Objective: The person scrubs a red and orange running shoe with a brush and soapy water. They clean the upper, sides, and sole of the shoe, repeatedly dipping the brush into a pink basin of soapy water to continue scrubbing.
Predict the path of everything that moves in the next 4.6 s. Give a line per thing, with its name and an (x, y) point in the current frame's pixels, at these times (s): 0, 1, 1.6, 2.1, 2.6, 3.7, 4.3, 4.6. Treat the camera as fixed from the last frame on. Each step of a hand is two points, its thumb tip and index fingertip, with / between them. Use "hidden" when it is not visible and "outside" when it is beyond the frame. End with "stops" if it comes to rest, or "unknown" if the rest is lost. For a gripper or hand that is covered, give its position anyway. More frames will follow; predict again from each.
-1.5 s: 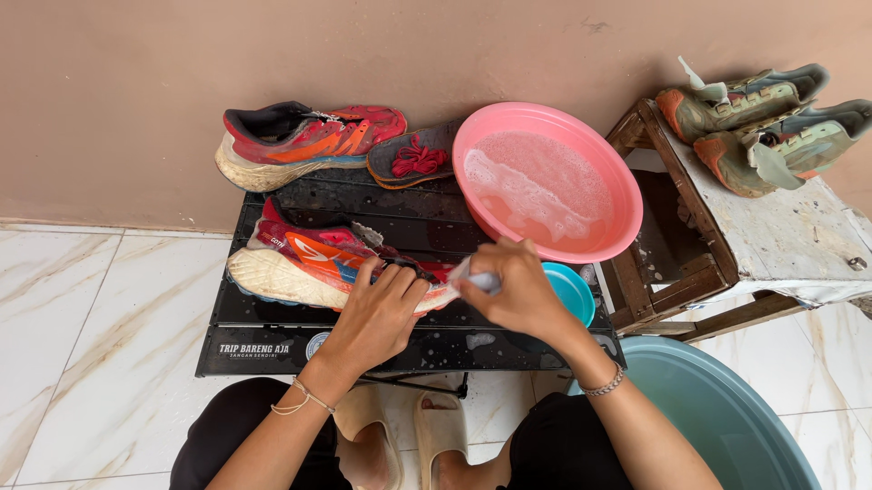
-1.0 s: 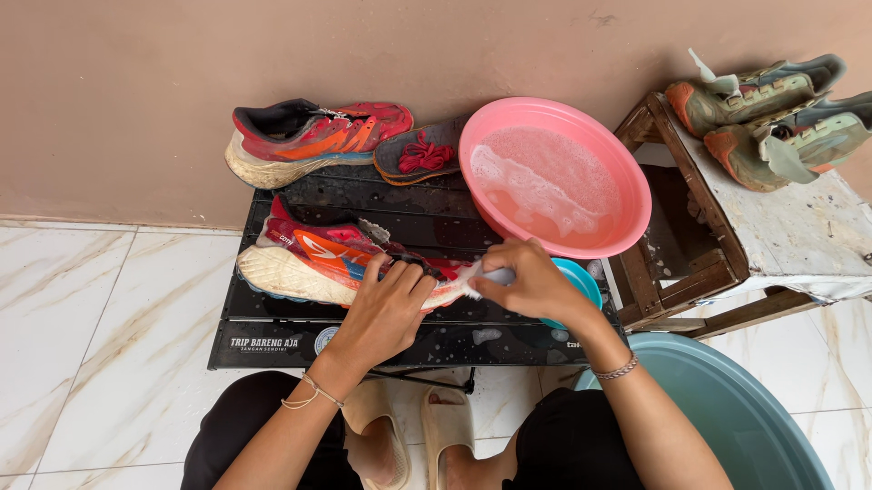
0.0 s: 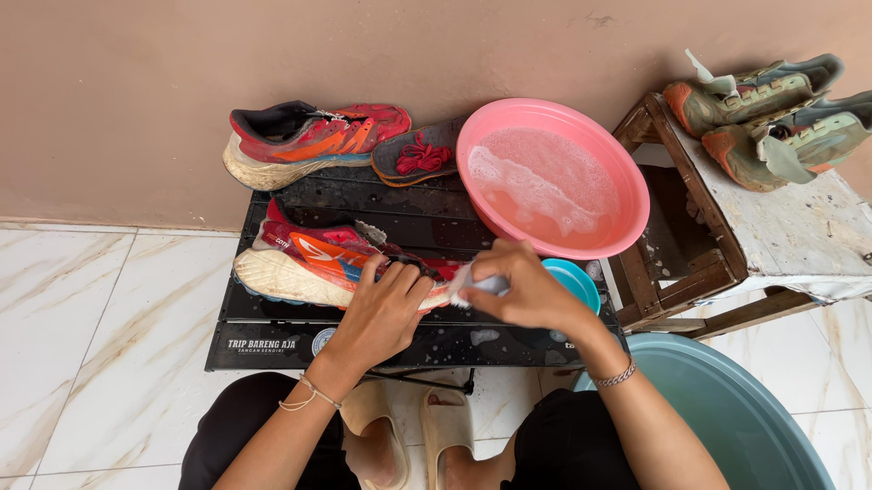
red and orange running shoe: (346, 268) (347, 267) (345, 269) (352, 266) (377, 260) (362, 281) (360, 289) (359, 287)
small scrub brush: (477, 284) (470, 287) (468, 281) (495, 264) (489, 243) (454, 303) (449, 303) (445, 321)
left hand: (417, 310)/(427, 290) (417, 310)/(428, 291) (416, 310)/(427, 290) (421, 302)/(423, 288) (427, 303)/(430, 301) (416, 320)/(403, 301) (429, 301)/(417, 305) (428, 301)/(418, 304)
right hand: (459, 297)/(487, 300) (451, 305)/(483, 306) (449, 298)/(479, 299) (479, 267)/(496, 273) (492, 237)/(492, 251) (444, 316)/(450, 309) (442, 315)/(447, 312) (441, 330)/(446, 325)

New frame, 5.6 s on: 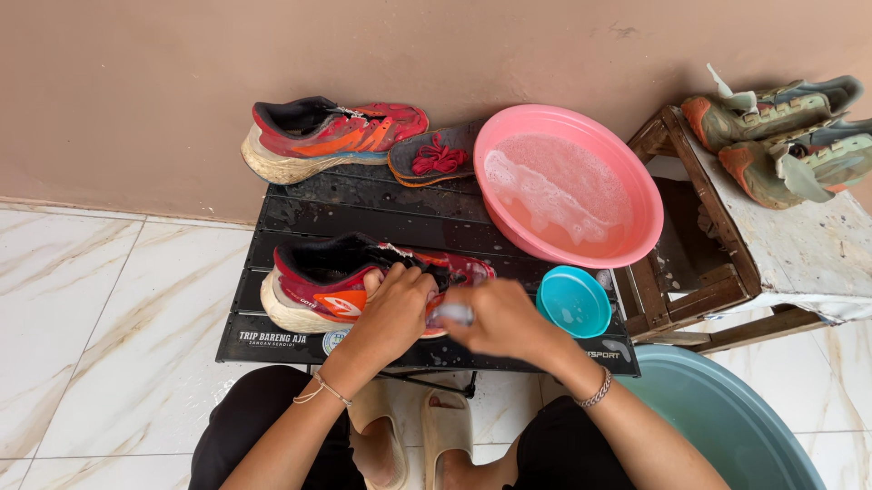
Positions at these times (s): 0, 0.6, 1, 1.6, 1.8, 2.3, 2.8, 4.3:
red and orange running shoe: (373, 287) (375, 284) (377, 285) (383, 285) (385, 288) (400, 292) (445, 274) (425, 246)
small scrub brush: (451, 313) (467, 303) (478, 285) (482, 275) (496, 252) (450, 272) (490, 257) (467, 308)
left hand: (428, 298)/(426, 302) (422, 307)/(434, 305) (422, 309)/(436, 311) (431, 316)/(435, 323) (440, 325)/(430, 331) (436, 347)/(416, 351) (438, 303)/(453, 294) (409, 317)/(412, 309)
right hand: (448, 325)/(453, 317) (459, 316)/(466, 310) (470, 293)/(478, 286) (476, 283)/(484, 275) (486, 259)/(498, 252) (427, 316)/(441, 275) (480, 276)/(482, 265) (448, 310)/(481, 318)

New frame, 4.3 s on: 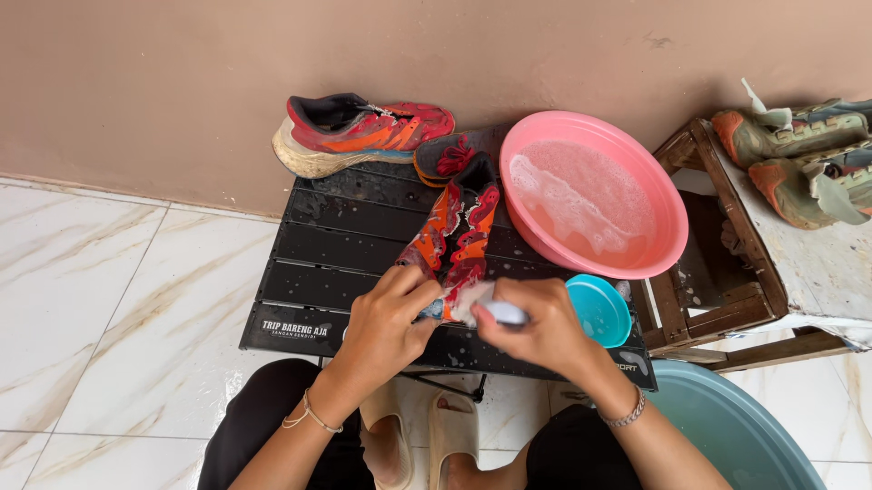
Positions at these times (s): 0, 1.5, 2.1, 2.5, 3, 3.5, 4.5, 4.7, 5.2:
small scrub brush: (492, 309) (499, 300) (500, 305) (509, 289) (518, 273) (473, 316) (482, 310) (471, 314) (495, 280)
left hand: (431, 315)/(436, 307) (445, 320)/(440, 304) (443, 318)/(442, 304) (447, 332)/(466, 329) (449, 337)/(458, 309) (429, 329)/(431, 309) (443, 315)/(429, 297) (440, 314)/(424, 295) (449, 312)/(429, 294)
right hand: (472, 310)/(505, 319) (493, 312)/(511, 320) (486, 315)/(508, 326) (577, 231)/(587, 230) (509, 276)/(517, 278) (461, 328)/(479, 329) (467, 314)/(488, 326) (452, 314)/(475, 333) (480, 284)/(500, 294)

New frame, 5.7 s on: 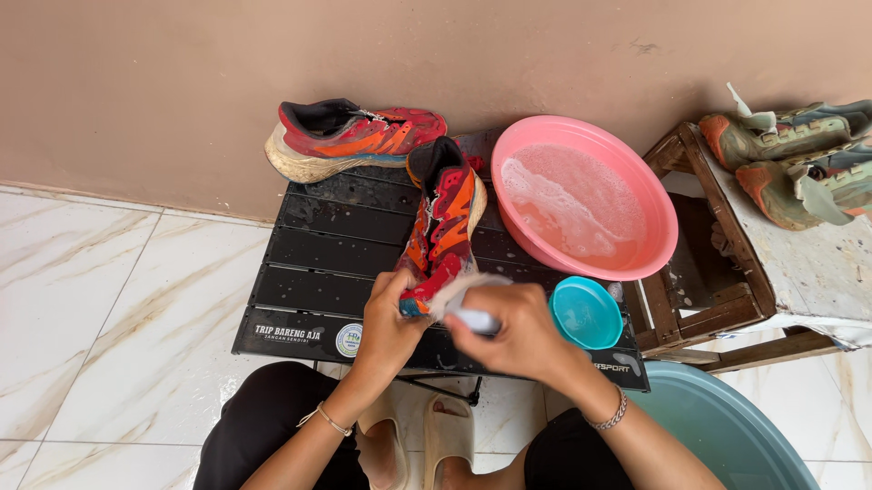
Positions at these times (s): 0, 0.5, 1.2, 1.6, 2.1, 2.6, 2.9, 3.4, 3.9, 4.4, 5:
small scrub brush: (469, 313) (478, 305) (472, 313) (483, 303) (476, 298) (482, 303) (479, 311) (489, 281) (474, 314) (495, 270) (495, 290)
right hand: (449, 316)/(476, 330) (462, 311)/(486, 319) (455, 318)/(480, 327) (464, 305)/(489, 316) (457, 297)/(483, 315) (463, 308)/(490, 314) (462, 318)/(488, 327) (473, 282)/(496, 294) (455, 326)/(483, 331) (480, 274)/(499, 280) (472, 303)/(491, 306)

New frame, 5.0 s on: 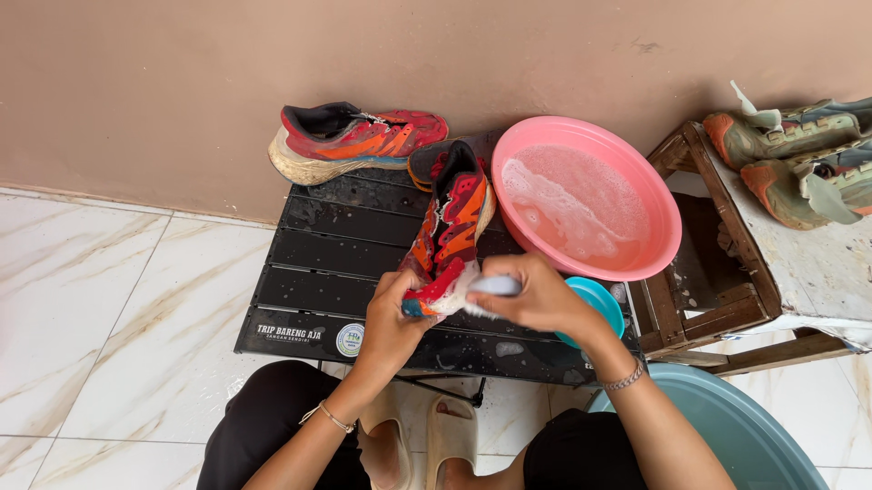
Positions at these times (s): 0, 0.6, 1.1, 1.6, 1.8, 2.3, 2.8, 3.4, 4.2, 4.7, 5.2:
red and orange running shoe: (448, 231) (448, 231) (451, 233) (449, 233) (447, 232) (445, 251) (448, 246) (420, 226) (437, 257) (450, 271) (453, 283)
small scrub brush: (490, 289) (487, 294) (481, 289) (462, 322) (493, 275) (591, 311) (527, 283) (500, 266) (478, 264) (458, 302) (481, 294)
left hand: (446, 313)/(425, 296) (443, 315)/(425, 296) (447, 317)/(433, 299) (437, 309)/(426, 295) (440, 311)/(423, 293) (416, 346)/(421, 299) (448, 313)/(471, 291) (411, 306)/(384, 261) (415, 328)/(413, 290) (413, 346)/(420, 302) (410, 345)/(432, 311)
right hand: (468, 302)/(486, 304) (461, 311)/(485, 311) (466, 294)/(487, 300) (446, 334)/(476, 335) (487, 280)/(497, 281) (567, 296)/(581, 288) (520, 284)/(536, 285) (496, 268)/(506, 268) (465, 276)/(473, 270) (436, 324)/(451, 322) (472, 313)/(476, 313)

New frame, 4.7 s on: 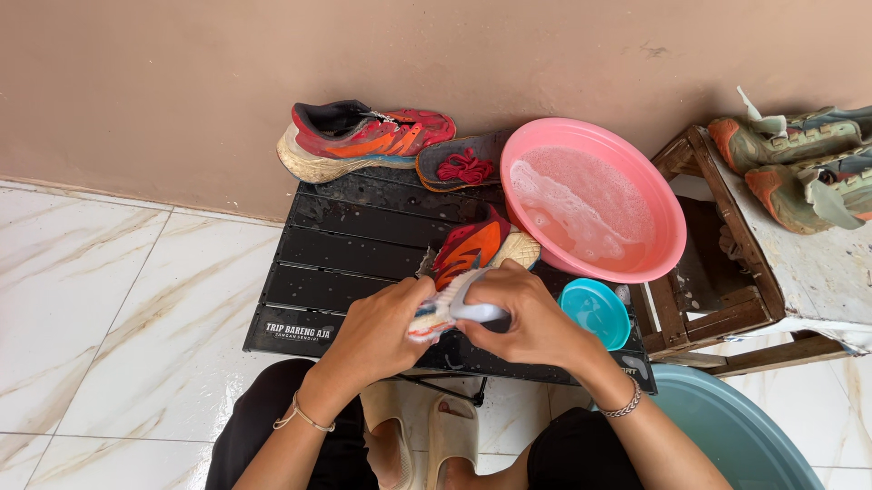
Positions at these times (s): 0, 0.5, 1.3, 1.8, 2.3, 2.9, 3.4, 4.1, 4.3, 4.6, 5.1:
small scrub brush: (476, 304) (496, 296) (493, 297) (498, 303) (501, 291) (506, 283) (489, 303) (495, 295) (492, 305) (478, 317) (500, 303)
right hand: (453, 325)/(469, 324) (488, 315)/(492, 314) (479, 318)/(484, 317) (486, 326)/(479, 323) (490, 307)/(496, 303) (490, 296)/(501, 295) (463, 323)/(464, 321) (480, 315)/(492, 318) (480, 328)/(472, 328) (468, 346)/(494, 347) (492, 329)/(489, 328)

